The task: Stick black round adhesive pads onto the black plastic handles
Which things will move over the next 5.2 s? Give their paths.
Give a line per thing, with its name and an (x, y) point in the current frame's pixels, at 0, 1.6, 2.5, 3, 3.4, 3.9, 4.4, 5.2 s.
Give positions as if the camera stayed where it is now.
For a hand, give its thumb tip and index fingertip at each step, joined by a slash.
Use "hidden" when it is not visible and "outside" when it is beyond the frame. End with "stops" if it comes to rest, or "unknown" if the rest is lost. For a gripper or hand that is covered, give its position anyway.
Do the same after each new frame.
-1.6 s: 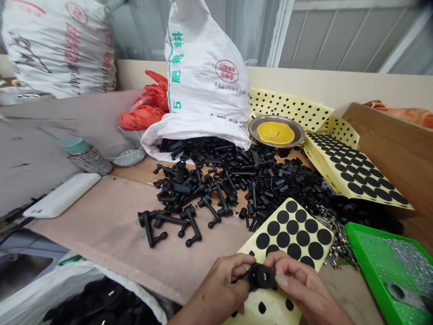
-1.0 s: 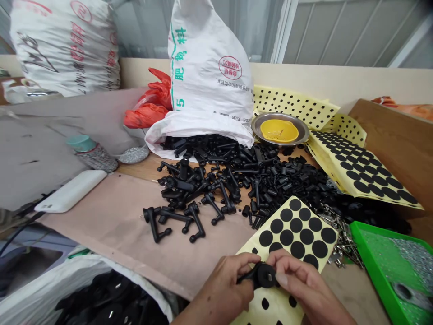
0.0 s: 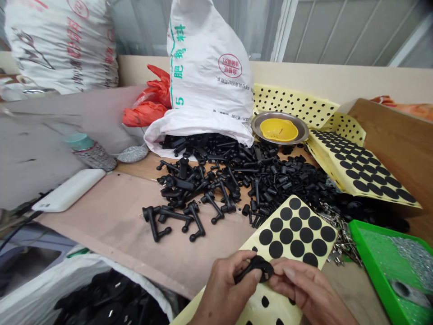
black plastic crank handle: (196, 220) (196, 220) (196, 220) (207, 221) (238, 249) (257, 263) (257, 267) (261, 268)
yellow sheet of black round pads: (281, 253) (268, 267) (276, 259) (285, 247) stops
black round adhesive pad: hidden (299, 278) hidden hidden hidden (271, 267) (268, 269) (269, 271)
left hand: (257, 273)/(262, 265) (284, 302)/(283, 295) (261, 278)/(266, 278) (195, 239)/(209, 215) (230, 260)/(236, 235) (254, 278)/(262, 260) (253, 283)/(267, 264) (264, 268)/(266, 265)
right hand: (287, 265)/(277, 272) (308, 280)/(298, 272) unknown

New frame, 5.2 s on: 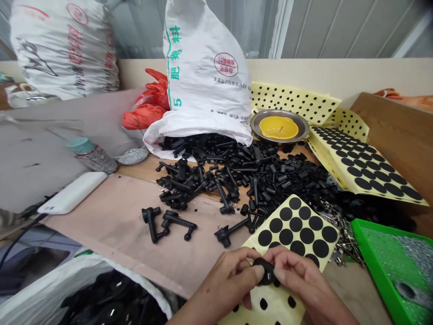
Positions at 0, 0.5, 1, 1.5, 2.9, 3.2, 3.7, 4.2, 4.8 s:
black plastic crank handle: (257, 270) (248, 272) hidden hidden hidden hidden hidden hidden hidden
black plastic crank handle: (232, 230) (232, 230) (232, 230) (232, 230) (214, 242) (215, 244) (233, 262) (242, 267) (242, 270)
yellow sheet of black round pads: (281, 247) (281, 247) (281, 247) (266, 259) (270, 256) (270, 258) (275, 249) stops
black round adhesive pad: (265, 238) (265, 238) (265, 238) (265, 238) (257, 247) (260, 248) (265, 266) (255, 269) (253, 272)
left hand: (261, 269)/(264, 266) (254, 276)/(258, 269) unknown

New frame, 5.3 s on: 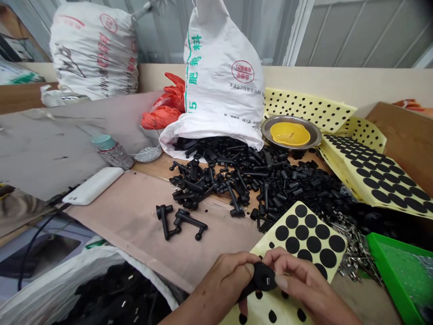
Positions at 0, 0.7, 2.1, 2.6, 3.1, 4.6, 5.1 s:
black plastic crank handle: (254, 281) (257, 279) (224, 318) hidden hidden hidden hidden
black plastic crank handle: (191, 220) (191, 220) (191, 220) (191, 220) (191, 220) (191, 223) (213, 230)
yellow sheet of black round pads: (290, 256) (290, 256) (290, 256) (290, 256) (270, 274) (289, 255) (289, 255)
black round adhesive pad: (266, 278) (265, 281) (234, 317) hidden hidden hidden hidden
left hand: (255, 266)/(268, 275) (256, 273)/(264, 277) (225, 323)/(231, 300) outside/(200, 322) (276, 294)/(270, 287) (194, 225)/(194, 214) (209, 247)/(217, 228)

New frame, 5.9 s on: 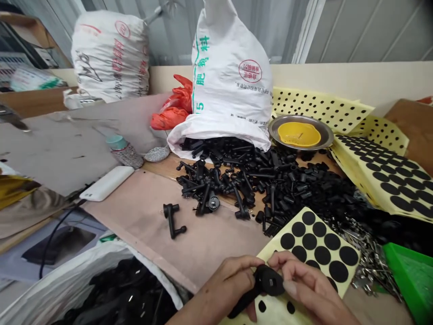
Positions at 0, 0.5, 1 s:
black plastic crank handle: (252, 291) (255, 293) (259, 280)
left hand: (262, 274)/(272, 273) (266, 275)/(279, 284) (264, 282)/(271, 281)
right hand: (286, 283)/(290, 292) (284, 282)/(288, 294) (278, 278)/(285, 292)

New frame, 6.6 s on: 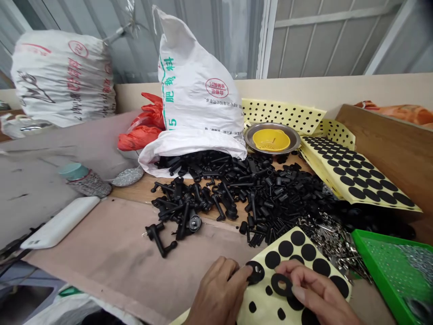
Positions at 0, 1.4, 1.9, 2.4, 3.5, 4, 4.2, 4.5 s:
black plastic crank handle: (250, 274) (256, 295) (257, 299) (256, 301) (242, 299) hidden hidden hidden
yellow sheet of black round pads: (274, 287) (274, 287) (274, 287) (274, 287) (274, 287) (274, 287) (274, 287) (241, 320)
black round adhesive pad: (281, 284) (267, 294) (268, 299) (267, 299) (253, 299) hidden hidden hidden
left hand: (244, 285)/(254, 270) (255, 285)/(272, 286) (255, 285)/(269, 291) (255, 289)/(268, 291) (246, 302)/(252, 288) unknown
right hand: (291, 287)/(297, 297) (279, 293)/(286, 306) (276, 294)/(284, 307) (276, 296)/(286, 310) (277, 275)/(268, 282) (295, 324)/(284, 323) (328, 315)/(317, 316) (325, 323)/(311, 312)

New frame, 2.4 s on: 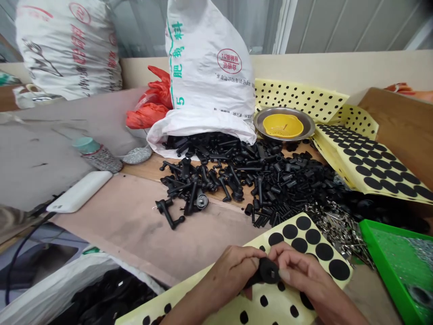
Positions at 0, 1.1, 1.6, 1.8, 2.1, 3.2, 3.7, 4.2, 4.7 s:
black plastic crank handle: (168, 215) (168, 215) (168, 215) (168, 215) (168, 215) (168, 215) (170, 218) (252, 267) (254, 268)
black plastic crank handle: (258, 273) (245, 269) hidden hidden hidden hidden hidden hidden hidden
yellow sheet of black round pads: (260, 296) (260, 296) (260, 296) (260, 296) (243, 295) (274, 270) stops
black round adhesive pad: (269, 272) (256, 270) hidden hidden hidden hidden hidden hidden hidden
left hand: (258, 262)/(270, 265) (249, 272)/(255, 262) unknown
right hand: (280, 270)/(287, 282) (281, 252)/(272, 257) (295, 294)/(285, 292) (327, 291)/(315, 291) (323, 297)/(309, 287) unknown

